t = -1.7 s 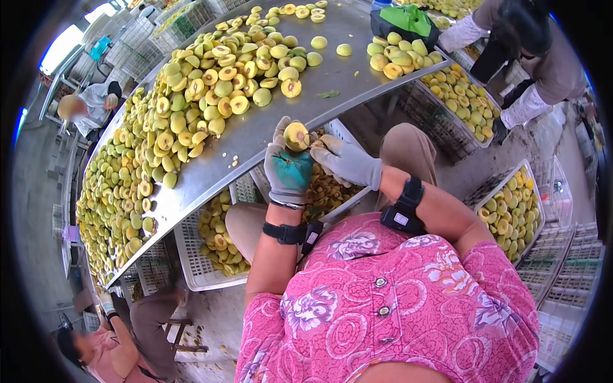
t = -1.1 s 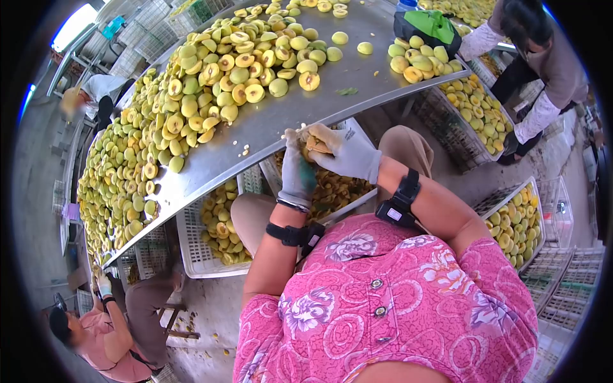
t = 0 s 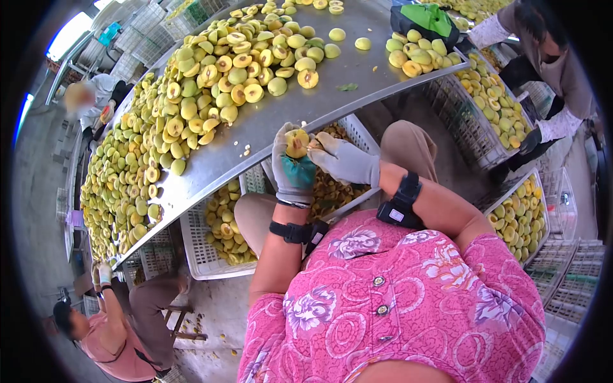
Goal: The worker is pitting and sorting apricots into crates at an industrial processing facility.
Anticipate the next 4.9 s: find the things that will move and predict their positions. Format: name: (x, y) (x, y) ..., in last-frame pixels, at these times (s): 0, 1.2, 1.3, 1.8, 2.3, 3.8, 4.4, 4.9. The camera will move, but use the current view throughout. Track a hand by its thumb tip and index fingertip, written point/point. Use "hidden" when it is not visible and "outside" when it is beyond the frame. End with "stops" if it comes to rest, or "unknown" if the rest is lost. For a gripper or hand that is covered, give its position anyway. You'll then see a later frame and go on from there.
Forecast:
small pitting knife: (310, 146) (304, 157) (304, 158) (302, 168) (299, 171) (308, 170) (304, 161) (307, 142)
apricot half: (296, 143) (299, 147) (299, 148) (302, 156) (299, 162) hidden hidden hidden
apricot half: hidden hidden hidden hidden hidden (213, 119) (241, 134) (295, 141)
left hand: (287, 132)/(292, 122) (269, 126)/(302, 130) (267, 126)/(302, 133) (280, 126)/(310, 144) (273, 134)/(306, 150) (217, 125)/(206, 111) (239, 131)/(243, 123) (275, 131)/(287, 121)
right hand: (313, 153)/(316, 148) (305, 160)/(305, 171) (304, 163)/(307, 176) (304, 165)/(311, 185) (307, 169)/(309, 190) (309, 172)/(313, 181) (305, 165)/(313, 176) (309, 147)/(310, 153)

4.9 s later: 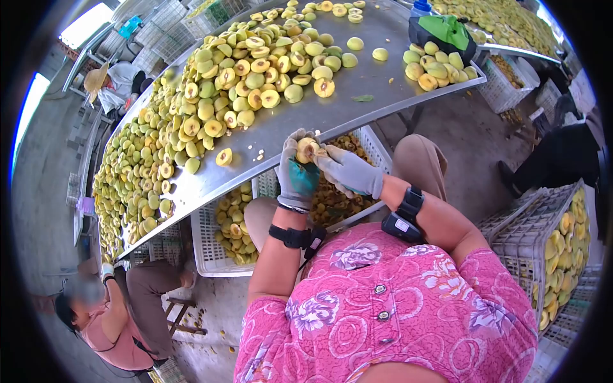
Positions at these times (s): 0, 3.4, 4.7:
small pitting knife: (318, 152) hidden (331, 147)
apricot half: (224, 157) hidden (325, 141)
left hand: (288, 139)/(300, 130) (290, 134)/(278, 118) (306, 132)/(321, 124)
right hand: (319, 157)/(320, 163) (331, 192)/(338, 204) (330, 149)/(326, 144)

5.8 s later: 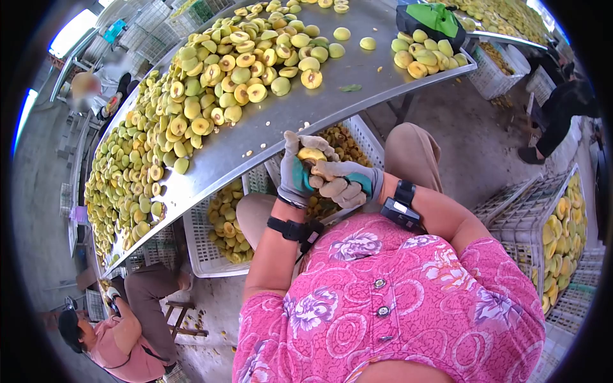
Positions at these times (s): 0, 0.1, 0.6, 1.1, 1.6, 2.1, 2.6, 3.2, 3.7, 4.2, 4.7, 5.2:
small pitting knife: (312, 165) (311, 165) (312, 164) (305, 160) (307, 147) (310, 146) (310, 162) (316, 175) (309, 182) (298, 186) (327, 188) (304, 178)
apricot half: hidden hidden hidden (250, 117) (282, 129) (300, 145) (303, 151) (316, 166) (309, 172) (287, 175) hidden hidden
left hand: (285, 130)/(318, 143) (277, 132)/(305, 142) (210, 148)/(208, 149) (257, 118)/(239, 111) (264, 121)/(275, 113) (283, 136)/(297, 127) (275, 133)/(300, 133) (289, 138)/(321, 155) (283, 147)/(312, 163) (259, 156)/(281, 164) (203, 137)/(194, 133) (234, 90)/(226, 80)
right hand: (321, 159)/(320, 181) (320, 158)/(318, 179) (312, 158)/(320, 171) (305, 163)/(310, 178) (315, 139)/(307, 164) (313, 153)/(312, 158) (311, 167)/(312, 176) (322, 172)/(326, 193) (312, 178)/(317, 197) (304, 176)/(308, 195) (316, 184)/(326, 186) (307, 184)/(314, 181)

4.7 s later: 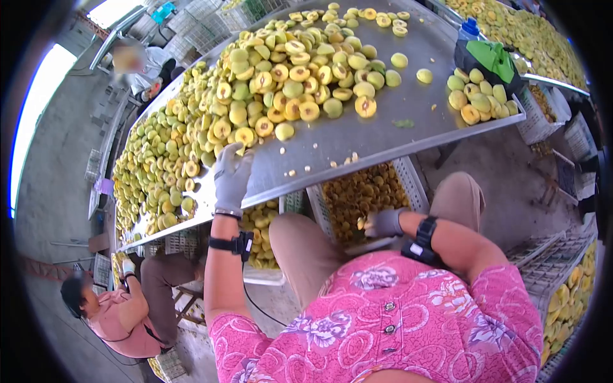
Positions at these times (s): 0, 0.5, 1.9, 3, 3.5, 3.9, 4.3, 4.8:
small pitting knife: (364, 224) (344, 210) (350, 188) (410, 180) (367, 188) (371, 195) (367, 187) (364, 197)
apricot half: hidden hidden (336, 195) (383, 161) (351, 182) (350, 184) (358, 187) (356, 191)
left hand: (250, 154)/(241, 146) (286, 103)/(278, 91) (333, 187)/(343, 173) (345, 166)/(359, 166) (337, 164)/(350, 160) (334, 166)/(344, 165) (343, 171)/(355, 169) (334, 166)/(356, 174)
right hand: (355, 219)/(364, 222) (346, 218)/(353, 214) (352, 202)/(355, 181) (382, 210)/(382, 206) (371, 193)/(370, 200) (374, 196)/(374, 207) (365, 195)/(368, 177) (361, 205)/(361, 203)

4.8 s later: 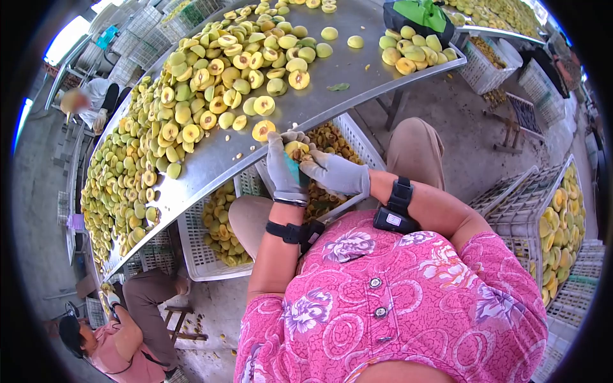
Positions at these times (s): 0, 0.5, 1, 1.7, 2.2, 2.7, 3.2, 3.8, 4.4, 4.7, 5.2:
small pitting knife: (306, 156) (306, 165) (304, 170) (306, 174) (311, 169) (299, 148) (304, 149) (301, 170) (299, 180) (302, 175) (303, 171)
apricot half: (263, 131) (263, 131) (263, 131) (263, 131) (267, 129) (280, 140) (297, 143) (298, 159) (242, 182) hidden hidden
apricot half: (264, 105) (264, 105) (264, 105) (264, 105) (264, 105) (264, 105) (264, 105) (264, 105) (264, 105) (264, 105) (284, 108)
left hand: (271, 132)/(293, 135) (277, 130)/(303, 145) (275, 134)/(302, 148) (200, 183)/(204, 182) (271, 130)/(255, 116) (256, 133)/(270, 123) (277, 134)/(289, 126) (268, 134)/(296, 143) (220, 164)/(244, 164) (225, 145)/(213, 139) (284, 110)/(276, 98)
right hand: (303, 163)/(306, 164) (306, 168)/(314, 182) (306, 170)/(314, 186) (308, 165)/(307, 184) (308, 162)/(313, 182) (298, 154)/(301, 162) (303, 152)/(301, 157) (301, 171)/(308, 183) (306, 172)/(311, 194) (303, 170)/(305, 186) (302, 169)/(309, 185)

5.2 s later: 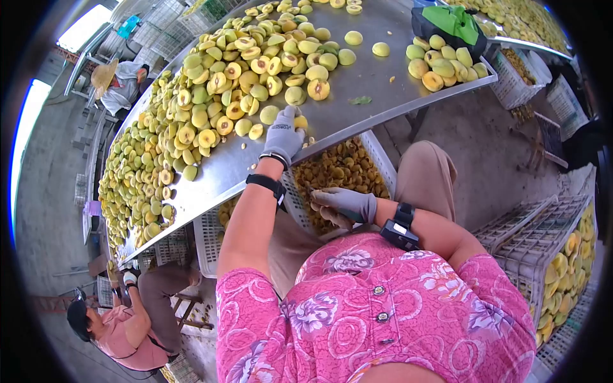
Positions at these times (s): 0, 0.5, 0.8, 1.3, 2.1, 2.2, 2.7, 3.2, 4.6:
small pitting knife: (314, 194) (316, 172) (315, 171) (310, 180) (316, 197) (317, 187) (298, 190) (299, 201) (282, 221)
apricot half: (299, 123) (279, 148) (289, 160) (297, 178) (305, 199) (303, 190) (292, 183) (295, 194) (271, 213)
left hand: (300, 124)/(292, 110) (259, 136)/(273, 129) (267, 152)/(280, 142) (268, 161)/(295, 155) (303, 160)/(316, 178) (292, 159)/(313, 174) (262, 164)/(286, 164) (271, 163)/(299, 174) (245, 194)/(267, 194)
right hand: (313, 192)/(319, 208) (316, 182)/(319, 188) (316, 182)/(320, 182) (314, 193)/(320, 185) (316, 206)/(324, 194) (315, 199)/(323, 189) (298, 193)/(301, 203) (299, 202)/(305, 216) (286, 218)/(294, 235)

